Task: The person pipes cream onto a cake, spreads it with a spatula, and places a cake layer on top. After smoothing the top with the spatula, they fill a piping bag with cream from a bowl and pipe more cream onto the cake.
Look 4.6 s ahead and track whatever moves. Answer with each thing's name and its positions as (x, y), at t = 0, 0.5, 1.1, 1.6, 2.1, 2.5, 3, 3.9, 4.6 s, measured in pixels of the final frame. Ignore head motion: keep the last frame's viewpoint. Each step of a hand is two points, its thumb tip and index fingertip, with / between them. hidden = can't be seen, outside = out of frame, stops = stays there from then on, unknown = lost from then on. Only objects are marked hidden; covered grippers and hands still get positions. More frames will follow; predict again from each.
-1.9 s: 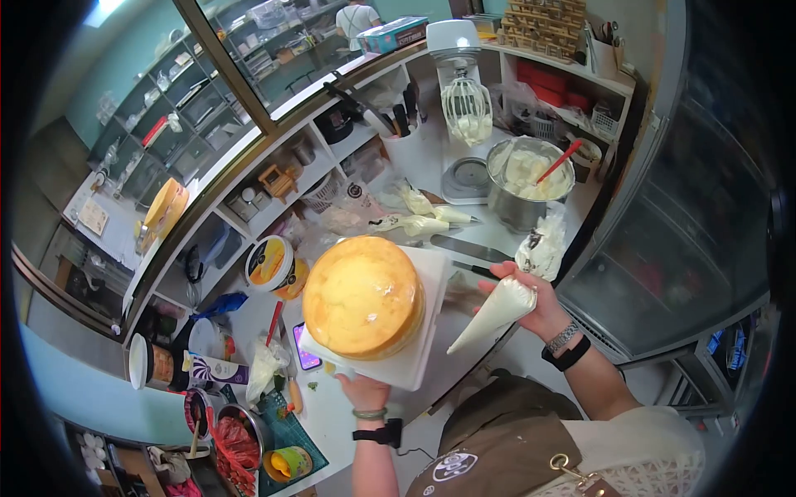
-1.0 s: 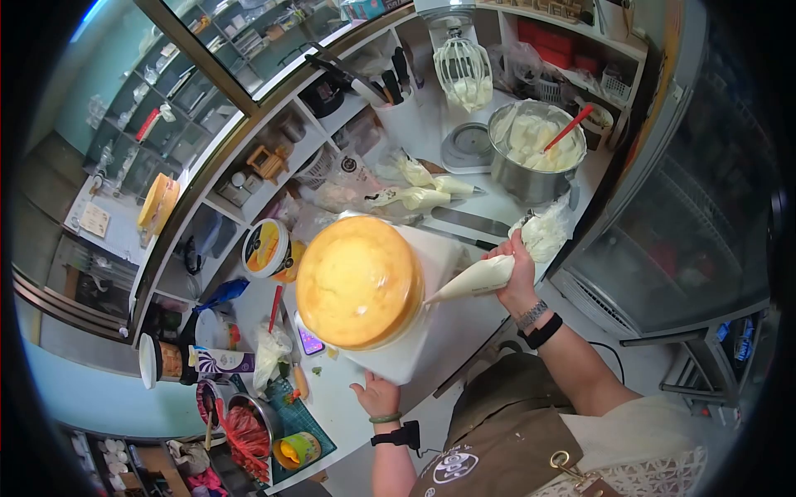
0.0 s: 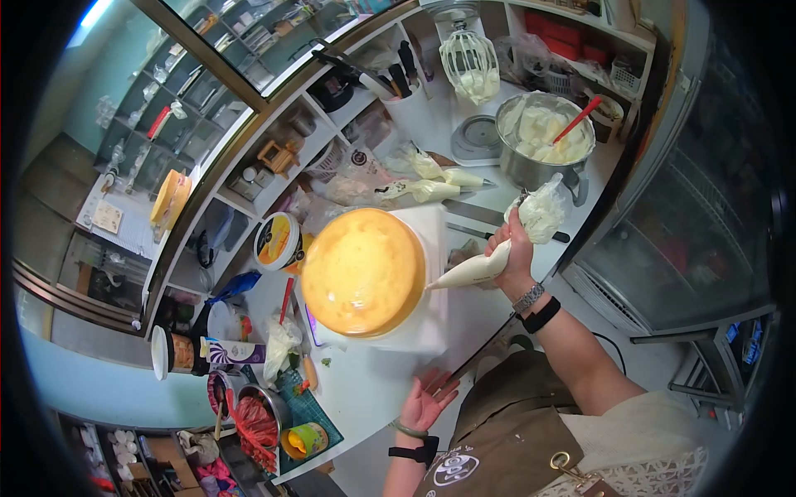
large piping bag of white cream: (500, 256) (541, 248) (536, 348) (528, 253) (515, 237) (509, 233) (512, 226) (517, 324) (505, 239)
left hand: (411, 376)/(437, 368) (490, 379)/(480, 339) (528, 342)/(515, 328) (425, 351)/(444, 334) (357, 368)/(377, 342) (364, 375)/(384, 350) (433, 365)/(456, 362) (533, 331)/(533, 315) (348, 347)/(363, 326)
right hand: (517, 206)/(512, 238) (517, 263)/(514, 272) (516, 331)/(515, 307) (515, 226)/(501, 239) (513, 206)/(505, 235) (505, 198)/(502, 233) (497, 199)/(496, 229) (512, 316)/(513, 292) (484, 217)/(475, 240)

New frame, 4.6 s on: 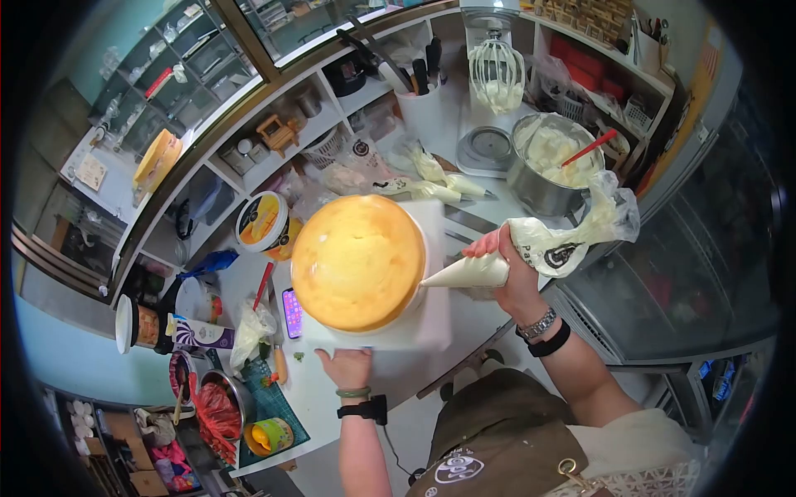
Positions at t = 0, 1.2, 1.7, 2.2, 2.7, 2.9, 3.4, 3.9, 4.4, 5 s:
large piping bag of white cream: (522, 252) (514, 234) (489, 332) (548, 343) (524, 247) (521, 248) (517, 240) (501, 236) (527, 305) (563, 352)
left hand: (327, 344)/(345, 323) (433, 379)/(456, 377) (537, 344)/(514, 301) (578, 360)/(569, 321) (318, 356)/(339, 332) (326, 363)/(343, 338) (331, 365)/(350, 337) (323, 374)/(346, 342) (385, 402)/(375, 365) (584, 377)/(589, 354)
right hand: (505, 227)/(491, 249) (491, 217)/(488, 243) (493, 337)/(490, 317) (502, 302)/(504, 281) (513, 210)/(487, 242) (506, 209)/(489, 249) (496, 198)/(487, 240) (466, 203)/(467, 240) (475, 334)/(475, 341) (518, 315)/(509, 305)

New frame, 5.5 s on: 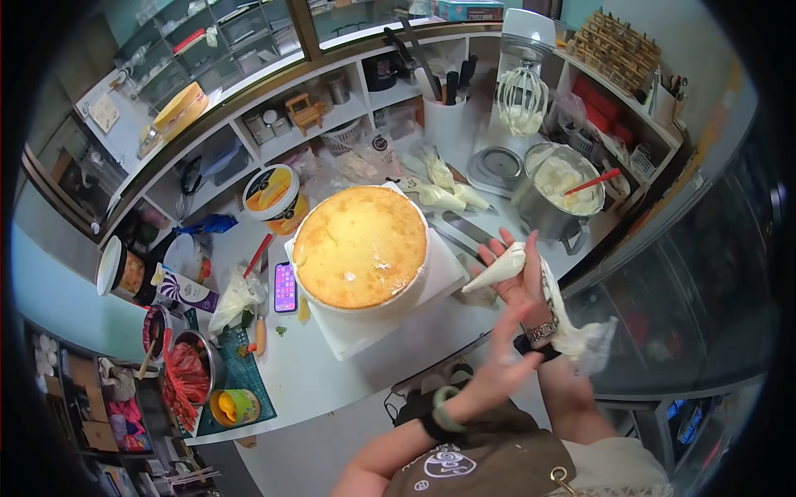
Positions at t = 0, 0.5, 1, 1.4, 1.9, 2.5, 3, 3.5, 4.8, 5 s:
large piping bag of white cream: (537, 276) (494, 236) (493, 226) (494, 228) (490, 236) (524, 224) (495, 209) (490, 225) stops
red spatula: (591, 183) (591, 183) (591, 183) (591, 183) (591, 183) (591, 183) (591, 183) (591, 183) (580, 225) (578, 207)
steel mixing bowl of cream: (558, 191) (558, 191) (558, 191) (558, 191) (558, 191) (558, 191) (558, 191) (558, 191) (562, 204) (569, 208)
left hand: (531, 350)/(526, 313) (379, 341)/(375, 322) (329, 351)/(348, 330) (329, 350)/(351, 327) (324, 350)/(344, 327) (316, 352)/(337, 327) (397, 369)/(418, 363) (591, 250)/(575, 236) (554, 269)/(539, 256) (551, 279)/(537, 259)
right hand: (533, 234)/(499, 231) (487, 199)/(463, 229) (479, 187)/(467, 224) (473, 187)/(465, 225) (452, 194)/(452, 231) (466, 202)/(466, 229) (487, 256)/(499, 245) (601, 172)/(600, 160) (590, 246)/(578, 238) (588, 243)/(580, 212)

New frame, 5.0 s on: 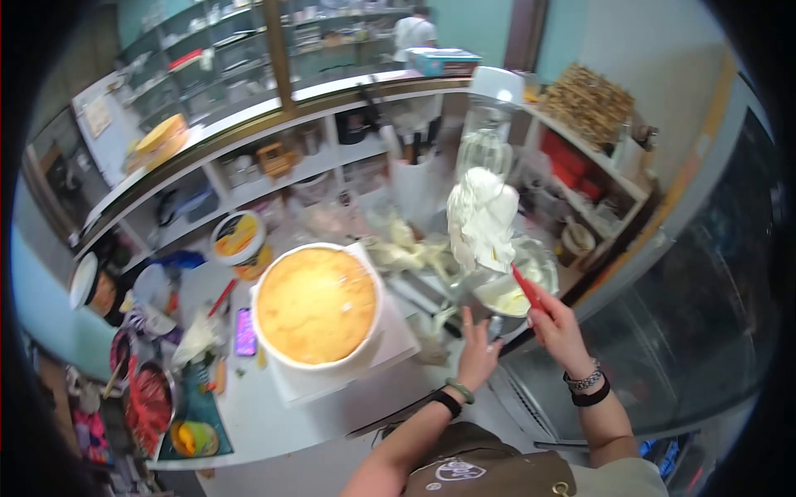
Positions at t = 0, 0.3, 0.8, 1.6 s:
red spatula: (520, 280) (363, 292) (550, 263) (505, 267)
steel mixing bowl of cream: (512, 280) (494, 284) (500, 274) (502, 284)
left hand: (500, 342)/(485, 323) (472, 374)/(464, 354) (508, 342)/(480, 310) (473, 367)/(459, 343)
right hand: (531, 313)/(525, 282) (411, 322)/(390, 292) (565, 278)/(563, 274) (515, 308)/(511, 272)

